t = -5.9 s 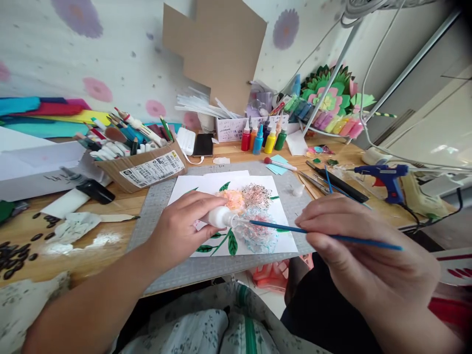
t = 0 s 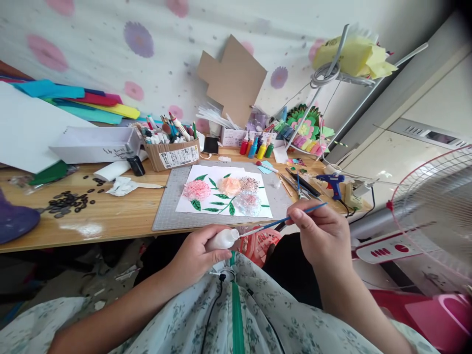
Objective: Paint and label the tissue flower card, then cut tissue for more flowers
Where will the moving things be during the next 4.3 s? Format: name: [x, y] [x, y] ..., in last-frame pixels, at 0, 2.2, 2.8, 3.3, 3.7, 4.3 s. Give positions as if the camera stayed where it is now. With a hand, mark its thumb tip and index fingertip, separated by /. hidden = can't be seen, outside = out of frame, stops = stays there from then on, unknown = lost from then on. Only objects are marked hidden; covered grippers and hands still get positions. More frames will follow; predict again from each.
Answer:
small white paint bottle: [223, 239] [132, 195] [132, 195] [132, 195] [131, 194] hidden
thin blue paintbrush: [284, 219] [315, 180] [136, 184] [85, 199] [112, 191] [118, 187]
clear nozzle bottle cap: [277, 183] [277, 183] [277, 183] [256, 172] [127, 183] hidden
right hand: [291, 210]/[291, 215] [311, 193]/[315, 189] [266, 187]/[264, 179] [253, 175]/[254, 169] [132, 182]/[121, 182] [120, 187]/[133, 185]

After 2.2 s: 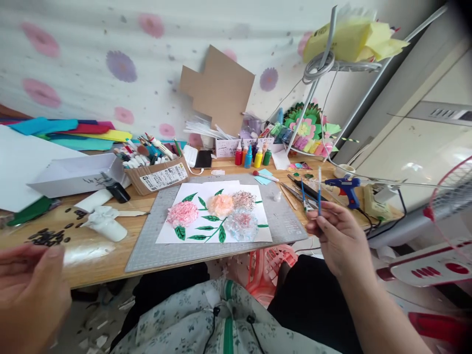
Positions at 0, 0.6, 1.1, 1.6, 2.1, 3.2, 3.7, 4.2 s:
small white paint bottle: [112, 229] [112, 229] [112, 229] [110, 229] hidden [187, 193] [227, 148] [227, 152]
thin blue paintbrush: [319, 197] [82, 231] [49, 244] [87, 228] [93, 223] [170, 183] [176, 165] [172, 169]
clear nozzle bottle cap: [277, 195] [277, 195] [251, 188] [105, 217] hidden [192, 181] [228, 139] [227, 143]
right hand: [316, 216]/[322, 208] [260, 207]/[256, 197] [246, 192]/[246, 185] [105, 217]/[93, 218] [87, 225]/[107, 220] [180, 189]/[185, 184] [223, 140]/[226, 137] [219, 135]/[219, 133]

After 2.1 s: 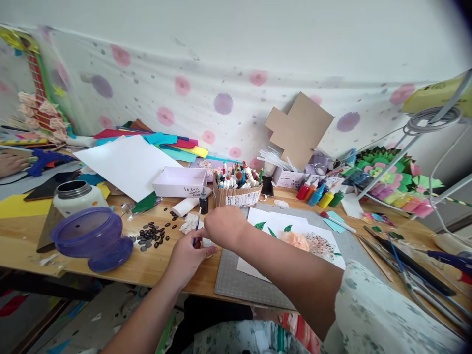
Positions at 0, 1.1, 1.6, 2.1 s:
small white paint bottle: hidden [287, 226] [302, 180] [293, 182]
thin blue paintbrush: [197, 228] [278, 213] [272, 193] [272, 197]
clear nozzle bottle cap: hidden [295, 216] [304, 171] [295, 173]
left hand: [216, 245]/[207, 241] [304, 238]/[287, 230] [279, 198]/[280, 201] [278, 196]/[284, 200]
right hand: [202, 232]/[210, 229] [300, 226]/[296, 220] [303, 172]/[304, 170] [303, 169]/[300, 165]

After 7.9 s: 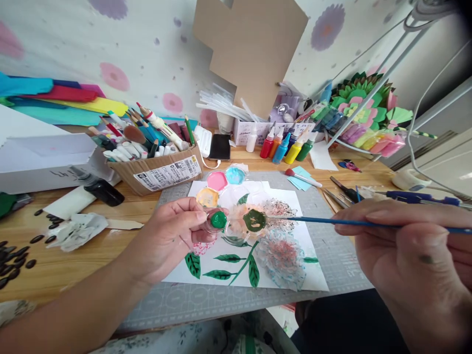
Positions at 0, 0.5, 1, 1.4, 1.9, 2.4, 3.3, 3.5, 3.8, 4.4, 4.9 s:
thin blue paintbrush: [365, 223] [346, 219] [331, 216] [321, 214] [317, 219] [330, 223] [315, 237] [316, 229] [310, 235] [316, 225] [336, 234]
left hand: [210, 217]/[199, 222] [212, 215]/[205, 221] [210, 214]/[204, 219] [212, 217]/[205, 220] [214, 218]/[207, 220] [218, 219]/[209, 222] [218, 219]/[211, 221] [218, 218]/[212, 220] [218, 218]/[213, 219] [217, 219]/[214, 217] [221, 223]/[215, 220]

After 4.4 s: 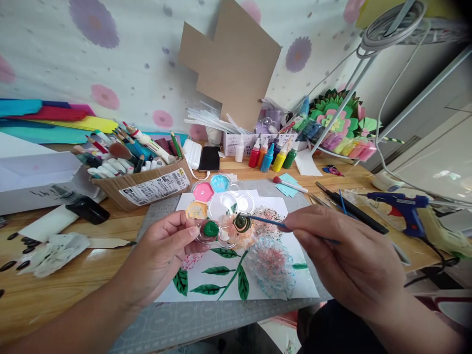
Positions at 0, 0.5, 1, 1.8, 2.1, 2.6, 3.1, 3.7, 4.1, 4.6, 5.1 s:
thin blue paintbrush: [291, 228] [307, 235] [295, 240] [290, 229] [290, 224] [287, 228] [284, 234] [288, 228] [287, 228] [287, 228] [285, 233]
left hand: [203, 229]/[201, 227] [207, 233]/[202, 230] [206, 231]/[201, 230] [203, 229]/[200, 229] [203, 228]/[198, 230] [203, 227]/[200, 229] [203, 228]/[198, 230] [203, 227]/[197, 232] stops
right hand: [302, 235]/[292, 235] [310, 234]/[302, 243] [303, 237]/[295, 240] [299, 229]/[291, 231] [295, 229]/[288, 231] [298, 230]/[289, 231] [296, 232]/[288, 234] [295, 231]/[286, 232] stops

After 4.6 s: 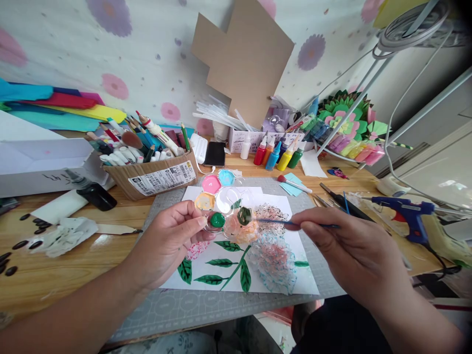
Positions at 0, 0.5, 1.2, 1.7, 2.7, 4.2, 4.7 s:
thin blue paintbrush: [293, 222] [291, 227] [294, 220] [293, 224] [288, 229] [301, 224] [301, 227]
left hand: [208, 219]/[201, 223] [209, 218]/[201, 224] [210, 218]/[201, 223] [210, 218]/[201, 223] [199, 210]/[192, 211] stops
right hand: [304, 223]/[295, 222] [302, 225]/[293, 224] [302, 224]/[293, 226] [301, 222]/[291, 223] [317, 247]/[300, 238] [327, 237]/[316, 231] [328, 241]/[318, 233]

